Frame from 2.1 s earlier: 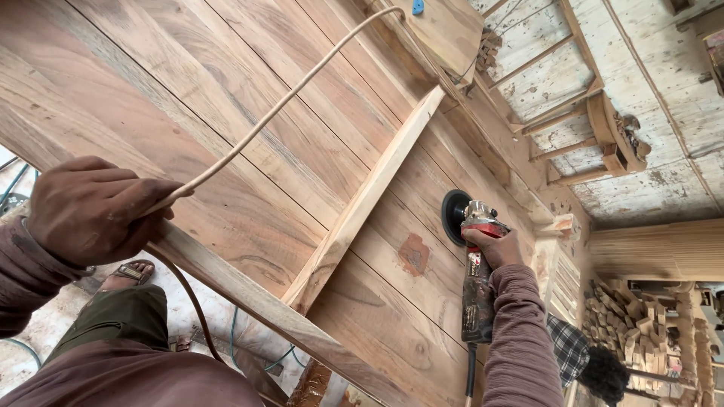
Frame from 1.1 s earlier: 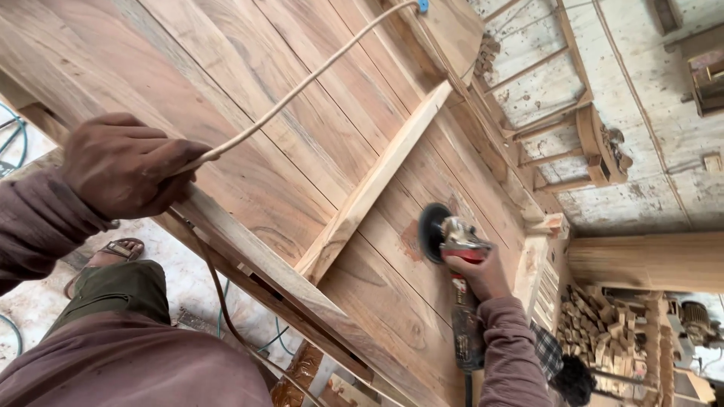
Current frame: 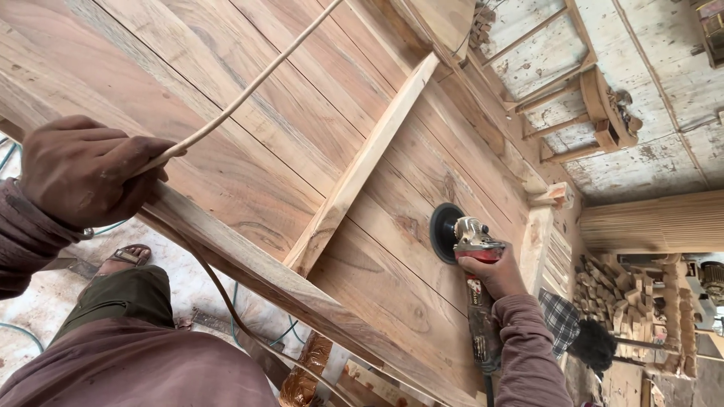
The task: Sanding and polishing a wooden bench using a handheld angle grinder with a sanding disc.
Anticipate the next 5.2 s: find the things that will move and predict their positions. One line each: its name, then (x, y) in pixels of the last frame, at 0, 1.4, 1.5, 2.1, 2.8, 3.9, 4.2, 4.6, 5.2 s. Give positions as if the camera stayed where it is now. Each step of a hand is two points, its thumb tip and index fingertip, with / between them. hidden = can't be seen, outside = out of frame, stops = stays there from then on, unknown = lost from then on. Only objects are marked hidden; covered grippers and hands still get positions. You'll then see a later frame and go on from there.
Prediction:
angle grinder with sanding disc: (474, 277) hidden hidden (176, 310) (55, 191) (173, 284) (137, 258) (265, 364) (246, 312)
beige power cord: (204, 132) (197, 175) (192, 185) (24, 48) (68, 64) (81, 76) (52, 78) (28, 54) (16, 50)
left hand: (169, 176)/(165, 149) (168, 192)/(176, 178) (169, 202)/(179, 187) outside/(21, 64) (28, 81)/(39, 79) (36, 96)/(48, 82) (32, 94)/(38, 78) (20, 71)/(27, 56) (2, 68)/(7, 54)

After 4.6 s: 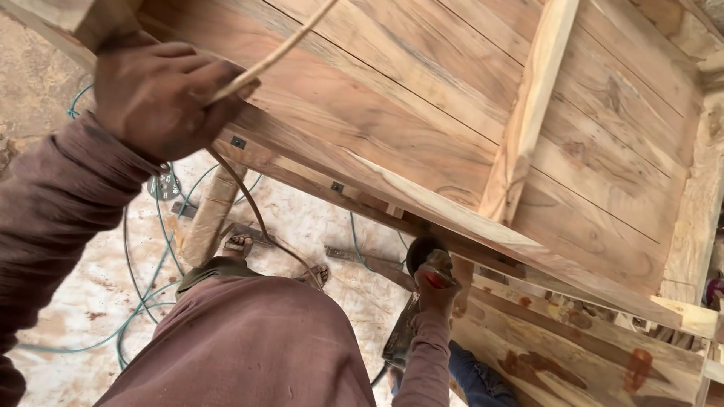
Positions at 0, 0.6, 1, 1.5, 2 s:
angle grinder with sanding disc: (423, 288) (401, 251) (397, 259) (418, 283) (344, 237)
right hand: (414, 272)/(448, 273) (393, 233)/(423, 220) (385, 253)/(421, 241) (410, 267)/(440, 266) (334, 246)/(366, 222)

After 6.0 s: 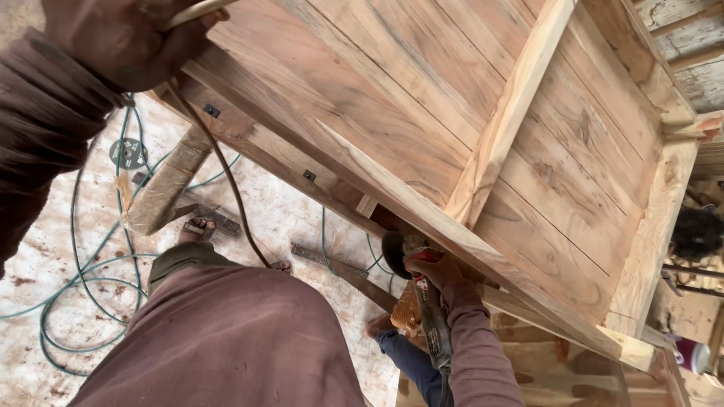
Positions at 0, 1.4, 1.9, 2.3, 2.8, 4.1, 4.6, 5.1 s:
angle grinder with sanding disc: (425, 288) (270, 189) (370, 244) (341, 283) (342, 349) (415, 354) (441, 324) (401, 305)
beige power cord: hidden (264, 31) (259, 31) (279, 172) (238, 131) (243, 178) (256, 207) (247, 196)
right hand: (404, 270)/(415, 259) (233, 140)/(243, 136) (350, 226)/(360, 219) (328, 277)/(369, 272) (334, 342)/(360, 350) (412, 344)/(439, 345) (439, 313)/(462, 327) (394, 293)/(425, 301)

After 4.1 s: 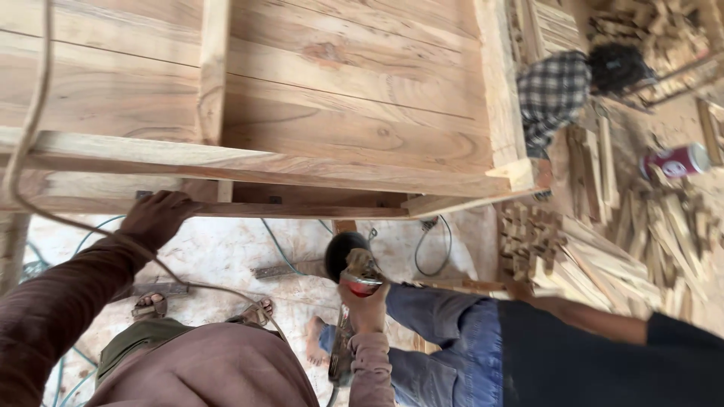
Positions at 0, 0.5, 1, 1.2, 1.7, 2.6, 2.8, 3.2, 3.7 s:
angle grinder with sanding disc: (354, 292) (381, 252) (329, 255) (256, 243) (37, 228) (189, 291) (235, 316) (193, 287) (55, 222)
beige power cord: (68, 222) (50, 237) (27, 231) outside outside outside outside outside hidden
left hand: (185, 213)/(200, 204) (50, 213)/(102, 252) (3, 221)/(61, 266) outside/(1, 275) outside outside outside outside outside
right hand: (343, 284)/(378, 271) (372, 242)/(404, 244) (315, 249)/(352, 240) (237, 252)/(281, 230) (15, 253)/(69, 204) (165, 278)/(230, 269) (208, 306)/(262, 303) (162, 291)/(228, 270) (27, 254)/(90, 195)

